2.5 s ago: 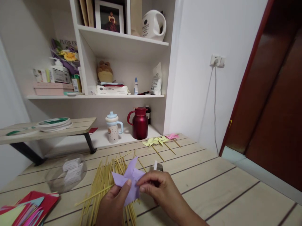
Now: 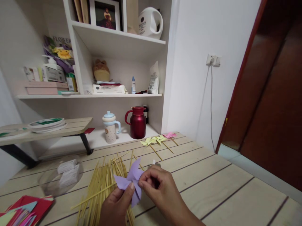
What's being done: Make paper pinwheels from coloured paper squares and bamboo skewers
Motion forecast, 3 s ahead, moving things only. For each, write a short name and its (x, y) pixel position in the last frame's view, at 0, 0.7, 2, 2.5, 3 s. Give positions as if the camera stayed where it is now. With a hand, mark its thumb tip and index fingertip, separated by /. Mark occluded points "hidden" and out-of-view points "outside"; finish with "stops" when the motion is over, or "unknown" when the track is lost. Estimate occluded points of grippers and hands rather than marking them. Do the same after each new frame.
right hand: (142, 183)/(141, 187) (146, 183)/(143, 186) (155, 157)/(146, 159) (140, 193)/(141, 180) (138, 189)/(144, 187)

